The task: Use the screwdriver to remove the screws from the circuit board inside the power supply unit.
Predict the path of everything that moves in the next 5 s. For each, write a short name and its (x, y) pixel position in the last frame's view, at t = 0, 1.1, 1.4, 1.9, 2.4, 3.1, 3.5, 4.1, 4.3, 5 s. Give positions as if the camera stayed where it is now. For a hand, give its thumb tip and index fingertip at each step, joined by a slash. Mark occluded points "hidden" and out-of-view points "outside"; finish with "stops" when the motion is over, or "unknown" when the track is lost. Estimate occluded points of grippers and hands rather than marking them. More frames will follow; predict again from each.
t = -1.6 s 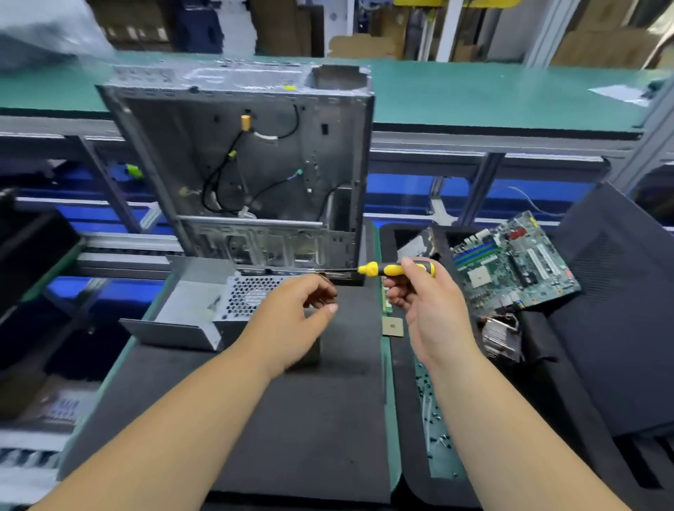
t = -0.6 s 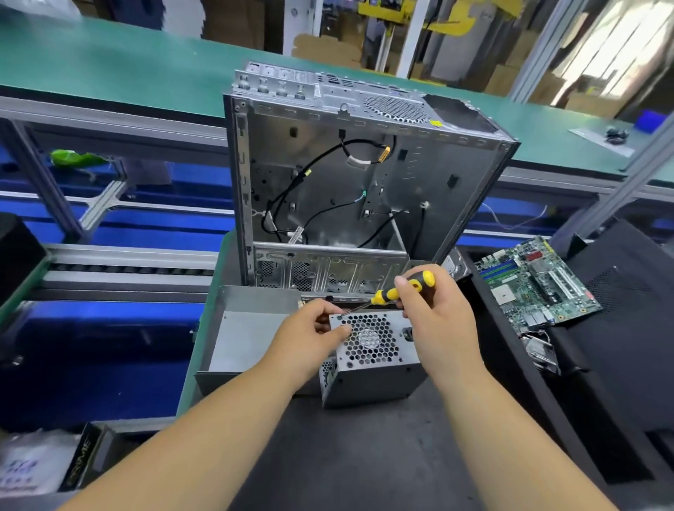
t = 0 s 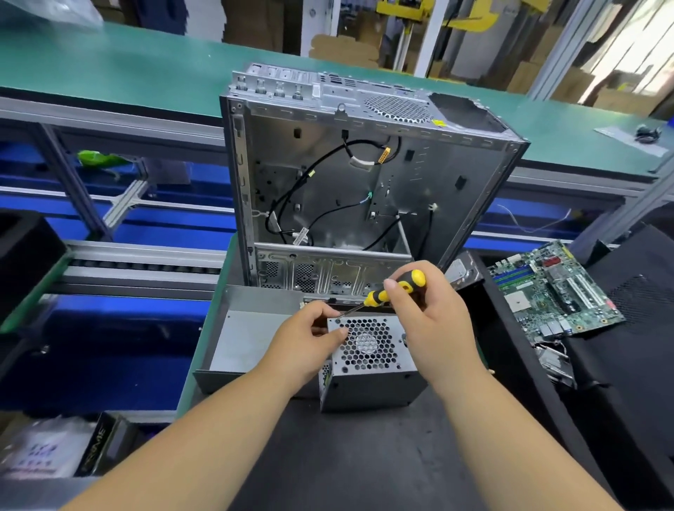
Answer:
yellow and black screwdriver: (380, 296) (375, 281) (367, 281) (358, 275) (361, 274) (362, 274) (363, 270) (361, 276) stops
left hand: (345, 326)/(341, 317) (356, 312)/(337, 320) (348, 314)/(335, 319) (350, 315)/(332, 321) (349, 314)/(333, 321) (353, 316)/(340, 318) (342, 314)/(339, 325) stops
right hand: (388, 282)/(394, 291) (372, 263)/(380, 264) (356, 268)/(368, 246) (345, 259)/(359, 230) (349, 251)/(355, 235) (358, 243)/(368, 239) (357, 236)/(361, 225) (346, 243)/(365, 240) (351, 240)/(348, 229) (349, 246)/(356, 220)

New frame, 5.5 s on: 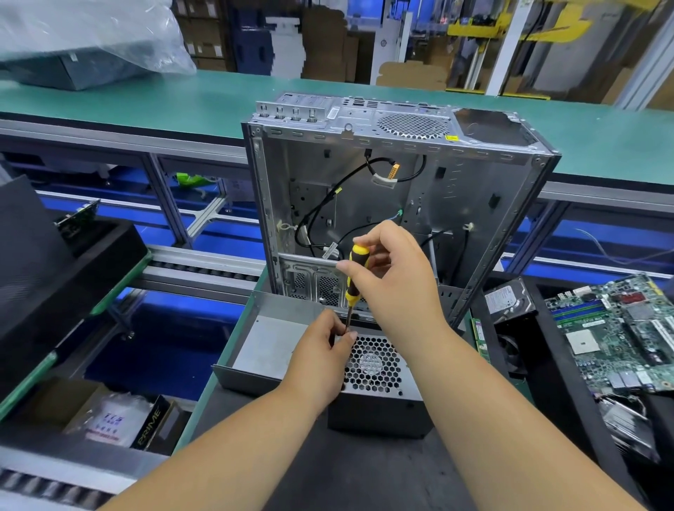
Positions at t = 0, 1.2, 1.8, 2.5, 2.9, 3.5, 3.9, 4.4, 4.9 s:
right hand: (341, 263)/(357, 252) (356, 266)/(362, 254) (349, 269)/(358, 244) (349, 274)/(361, 238) (340, 277)/(368, 254) (359, 277)/(352, 249) (350, 273)/(362, 244) (342, 273)/(368, 252) (368, 274)/(350, 243)

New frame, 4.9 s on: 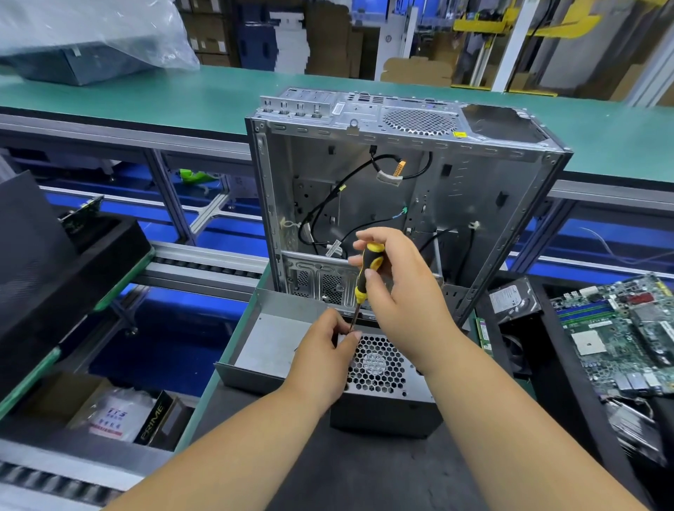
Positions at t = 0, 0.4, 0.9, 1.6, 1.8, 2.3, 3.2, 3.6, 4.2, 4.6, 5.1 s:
yellow and black screwdriver: (361, 288) (359, 286) (358, 283) (360, 285) (363, 281) (360, 283) (409, 315) (454, 379) (635, 457) (612, 433) (546, 371)
small metal screw: hidden hidden hidden hidden hidden hidden (369, 320) (414, 359) hidden hidden hidden
left hand: (356, 328)/(346, 339) (355, 329)/(345, 340) (355, 330)/(345, 339) (360, 331)/(347, 338) (358, 329)/(349, 336) (356, 329)/(349, 333) (364, 320)/(372, 321) (416, 359)/(423, 345) (561, 457)/(582, 445) (520, 448)/(551, 441) (391, 388)/(394, 370)
right hand: (372, 272)/(354, 242) (346, 277)/(351, 242) (357, 278)/(356, 239) (367, 281)/(356, 232) (354, 285)/(356, 243) (363, 280)/(358, 233) (397, 328)/(382, 295) (420, 366)/(415, 353) (620, 462)/(619, 456) (616, 450)/(588, 430) (526, 374)/(525, 355)

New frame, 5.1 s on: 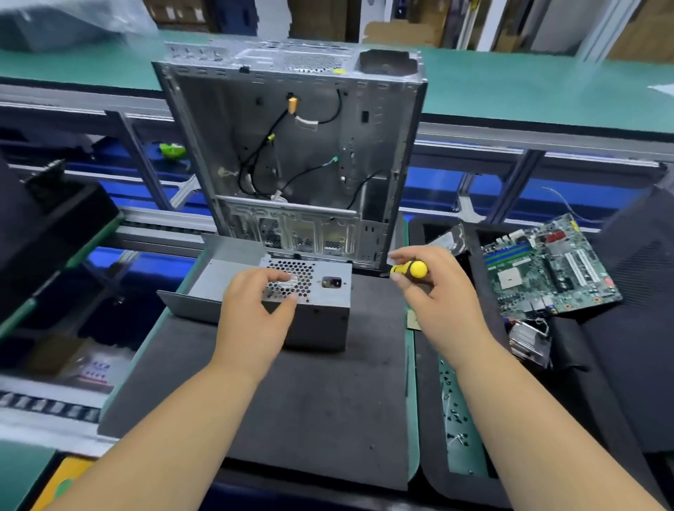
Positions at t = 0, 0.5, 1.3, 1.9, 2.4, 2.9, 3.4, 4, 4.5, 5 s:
yellow and black screwdriver: (408, 270) (294, 261) (240, 259) (243, 251) (258, 253) (245, 249) (250, 252) (248, 248) (244, 247) (241, 248)
left hand: (292, 295)/(292, 278) (259, 308)/(263, 291) (264, 299)/(256, 295) stops
right hand: (395, 274)/(391, 257) (292, 257)/(288, 243) (241, 249)/(232, 238) (257, 198)/(250, 224) (286, 200)/(253, 231) (257, 200)/(246, 219) (267, 197)/(255, 221) (272, 197)/(236, 220) (258, 198)/(255, 219) (269, 190)/(228, 227)

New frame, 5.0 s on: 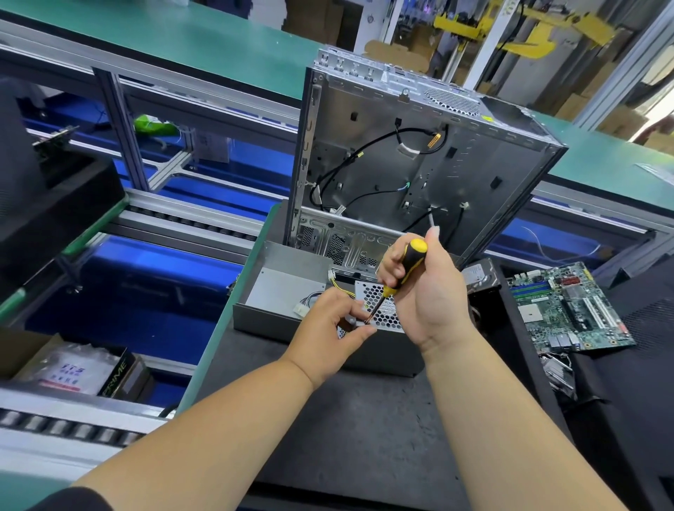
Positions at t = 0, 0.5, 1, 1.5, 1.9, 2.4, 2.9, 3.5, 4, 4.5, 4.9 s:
right hand: (428, 225)/(394, 259) (415, 231)/(392, 248) (424, 233)/(413, 250) (419, 228)/(389, 246) (424, 230)/(407, 246) (436, 226)/(391, 250) (430, 229)/(405, 251) (428, 227)/(408, 250) (435, 223)/(397, 258) (433, 225)/(401, 262) (424, 230)/(407, 258)

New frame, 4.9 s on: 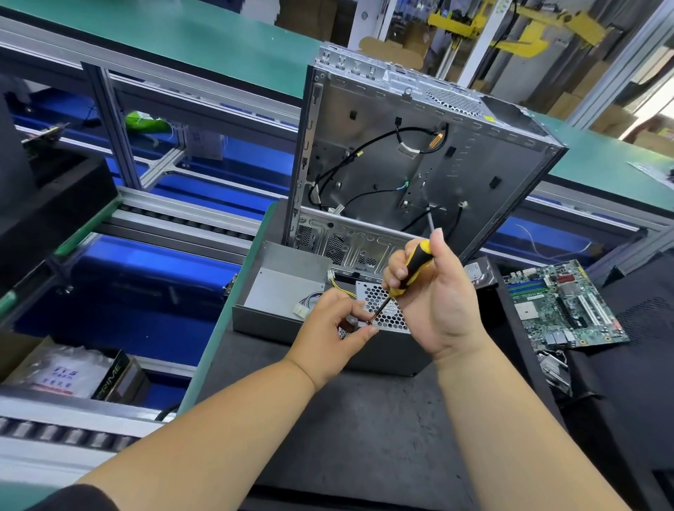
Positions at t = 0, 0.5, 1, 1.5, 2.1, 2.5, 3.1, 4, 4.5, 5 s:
yellow and black screwdriver: (403, 281) (402, 284) (410, 284) (416, 288) (417, 287) (450, 277) (484, 296) (457, 322) (455, 318) (482, 366)
left hand: (374, 325)/(372, 318) (374, 326)/(372, 318) (373, 326)/(371, 324) (370, 331)/(372, 323) (368, 328)/(372, 325) (371, 326)/(371, 323) (372, 325)/(378, 323) (375, 310)/(365, 319) (370, 286)/(365, 307) (436, 312)/(451, 315)
right hand: (428, 231)/(411, 259) (438, 226)/(401, 277) (418, 248)/(404, 269) (406, 276)/(419, 276) (409, 276)/(425, 280) (458, 258)/(461, 271) (483, 299)/(491, 295) (461, 328)/(464, 329) (459, 323)/(462, 319) (483, 375)/(483, 361)

